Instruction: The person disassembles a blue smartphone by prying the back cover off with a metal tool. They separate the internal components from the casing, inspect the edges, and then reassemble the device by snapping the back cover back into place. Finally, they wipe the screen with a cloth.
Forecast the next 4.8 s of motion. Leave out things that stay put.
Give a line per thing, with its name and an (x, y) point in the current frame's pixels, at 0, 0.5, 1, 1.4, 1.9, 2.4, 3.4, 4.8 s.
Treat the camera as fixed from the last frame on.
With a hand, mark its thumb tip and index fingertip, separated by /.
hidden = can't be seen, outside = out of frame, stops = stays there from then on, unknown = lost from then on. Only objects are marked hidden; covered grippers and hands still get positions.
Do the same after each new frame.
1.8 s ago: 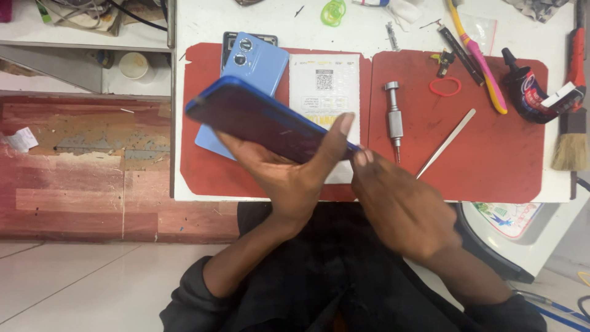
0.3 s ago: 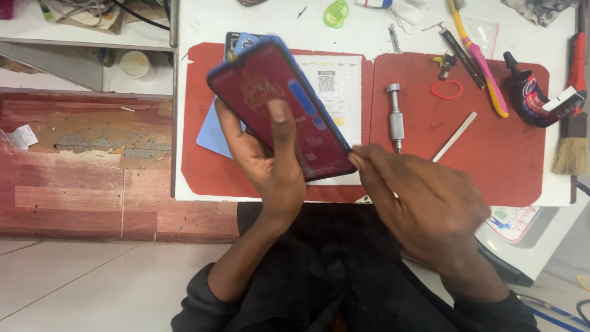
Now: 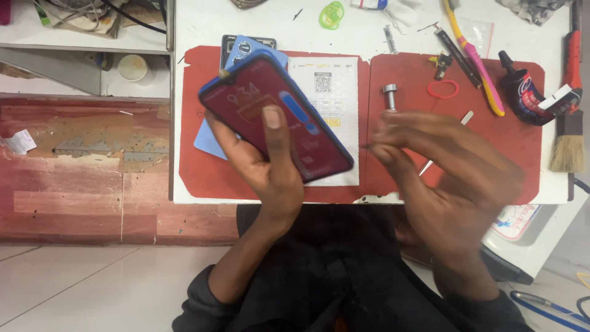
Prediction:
smartphone body with red screen: (277, 120) (285, 127) (291, 139) (310, 128) (311, 124) (310, 126) (322, 136) (305, 118)
dark blue phone back cover: (309, 103) (315, 96) (324, 110) (337, 106) (333, 108) (336, 111) (364, 132) (335, 113)
thin flat metal pry tool: (365, 146) (349, 136) (348, 136) (361, 151) (353, 148) (352, 149) (373, 119) (406, 134)
left hand: (270, 111)/(238, 88) (291, 126)/(253, 103) (328, 158)/(259, 117) (374, 177)/(282, 74) (370, 186)/(273, 74) (371, 185)/(266, 83) (372, 182)/(280, 83) (350, 182)/(270, 59)
right hand: (375, 143)/(385, 132) (355, 141)/(369, 136) (356, 139)/(362, 140) (373, 153)/(383, 147) (363, 148)/(377, 139) (364, 159)/(379, 149) (379, 120)/(399, 111) (414, 141)/(418, 128)

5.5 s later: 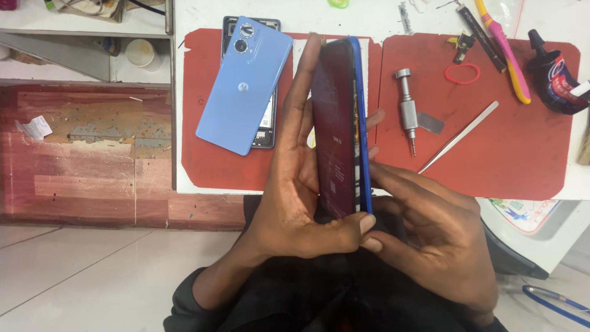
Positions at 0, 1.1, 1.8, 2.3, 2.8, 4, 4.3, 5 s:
smartphone body with red screen: (336, 129) (352, 140) (355, 143) (357, 141) (341, 124) (348, 114) (346, 104) (349, 120)
dark blue phone back cover: (363, 127) (386, 143) (389, 131) (391, 132) (377, 118) (378, 117) (371, 102) (374, 118)
left hand: (374, 211)/(307, 54) (362, 213)/(320, 76) (357, 199)/(325, 81) (351, 204)/(331, 73) (365, 203)/(295, 51) (375, 200)/(298, 45) (378, 196)/(320, 39) (362, 200)/(340, 38)
right hand: (365, 237)/(370, 165) (429, 160)/(408, 125) (404, 106)/(394, 87) (414, 108)/(388, 90) (400, 158)/(375, 91) (389, 176)/(367, 122) (373, 198)/(347, 121) (361, 215)/(366, 90)

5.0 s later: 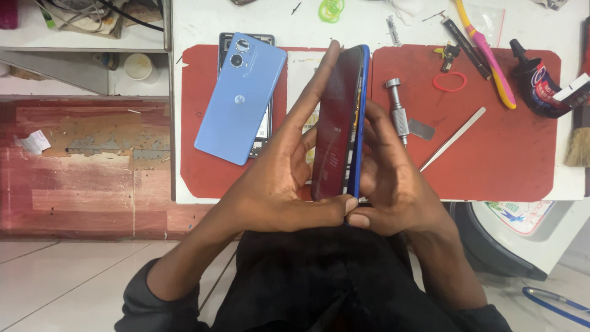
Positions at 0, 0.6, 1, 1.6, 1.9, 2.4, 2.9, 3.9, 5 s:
smartphone body with red screen: (337, 127) (321, 113) (293, 117) (281, 126) (294, 119) (329, 144) (342, 140) (333, 138) (330, 133)
dark blue phone back cover: (360, 124) (351, 119) (340, 126) (349, 106) (342, 109) (338, 72) stops
left hand: (351, 204)/(326, 49) (333, 189)/(306, 51) (293, 173)/(288, 59) (277, 164)/(250, 61) (311, 185)/(278, 83) (354, 192)/(331, 99) (349, 188)/(355, 119) (342, 180)/(330, 109) (338, 183)/(336, 109)
right hand: (352, 219)/(354, 98) (353, 187)/(348, 111) (361, 163)/(351, 117) (351, 141)/(373, 91) (351, 141)/(365, 108) (388, 143)/(389, 115) (375, 158)/(388, 143) (355, 155)/(363, 127) (350, 157)/(359, 115)

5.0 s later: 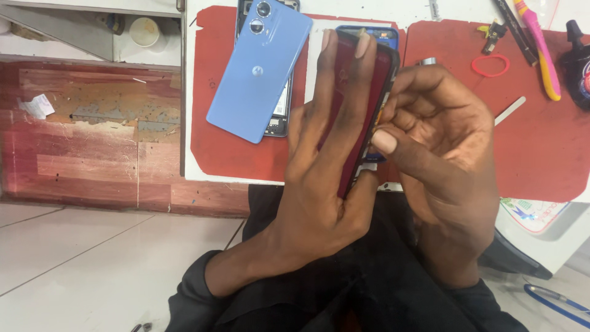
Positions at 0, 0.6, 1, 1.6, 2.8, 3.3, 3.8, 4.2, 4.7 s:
smartphone body with red screen: (358, 111) (354, 111) (354, 111) (356, 112) (356, 114) (356, 115) (351, 114) stops
left hand: (360, 167)/(369, 83) (365, 154)/(360, 84) (370, 150)/(361, 83) (361, 155)/(353, 96) (348, 156)/(351, 99) (359, 146)/(366, 90) (347, 154)/(348, 95) (354, 153)/(351, 90) (361, 150)/(351, 85)
right hand: (379, 139)/(395, 92) (373, 146)/(390, 97) (373, 147)/(388, 98) (379, 152)/(394, 101) (385, 140)/(393, 108) (385, 140)/(395, 102) (377, 136)/(387, 111) (375, 138)/(384, 115) (390, 127)/(388, 112)

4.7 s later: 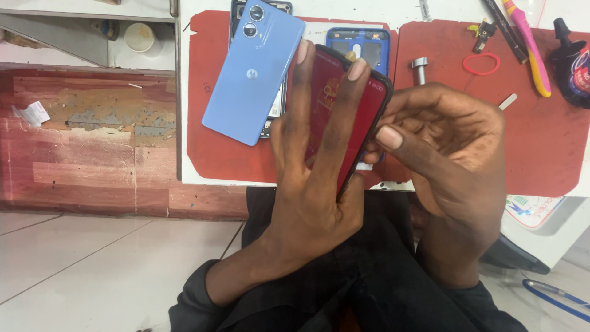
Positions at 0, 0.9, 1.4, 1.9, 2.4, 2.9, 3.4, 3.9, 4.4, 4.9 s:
smartphone body with red screen: (346, 120) (347, 121) (346, 120) (344, 120) (344, 120) (344, 125) (344, 126) (336, 128) stops
left hand: (358, 152)/(347, 89) (351, 153)/(357, 97) (349, 152)/(350, 97) (341, 155)/(353, 103) (345, 160)/(357, 101) (345, 168)/(354, 94) (350, 162)/(360, 101) (337, 170)/(343, 98) (339, 172)/(351, 98) (336, 171)/(358, 103)
right hand: (386, 130)/(384, 115) (384, 130)/(386, 118) (384, 129)/(385, 117) (385, 130)/(386, 120) (386, 129)/(386, 119) (375, 144)/(385, 114) (373, 148)/(385, 117) (377, 138)/(375, 109) stops

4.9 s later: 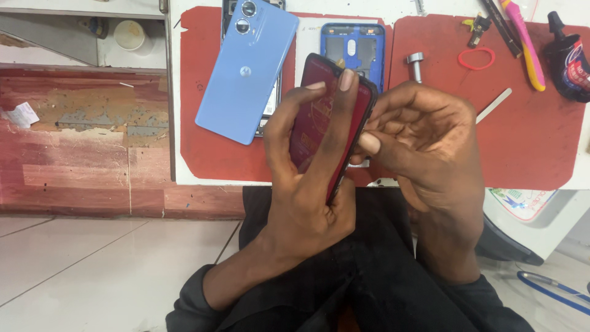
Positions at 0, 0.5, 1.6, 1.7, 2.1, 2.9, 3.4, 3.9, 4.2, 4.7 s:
smartphone body with red screen: (332, 125) (328, 123) (324, 122) (324, 121) (324, 123) (328, 117) (322, 116) (325, 114) (324, 115) (327, 122)
left hand: (329, 168)/(349, 98) (329, 170)/(342, 96) (329, 174)/(331, 90) (329, 172)/(332, 91) (322, 171)/(335, 95) (328, 169)/(322, 77) (324, 164)/(323, 78) (327, 164)/(335, 91) (329, 164)/(336, 92) (336, 166)/(324, 79)
right hand: (364, 135)/(369, 120) (367, 128)/(365, 112) (351, 140)/(355, 103) (350, 140)/(357, 105) (349, 140)/(358, 106) (355, 132)/(357, 99) (343, 140)/(354, 99) (348, 140)/(360, 107) (348, 139)/(363, 106) (349, 148)/(355, 99)

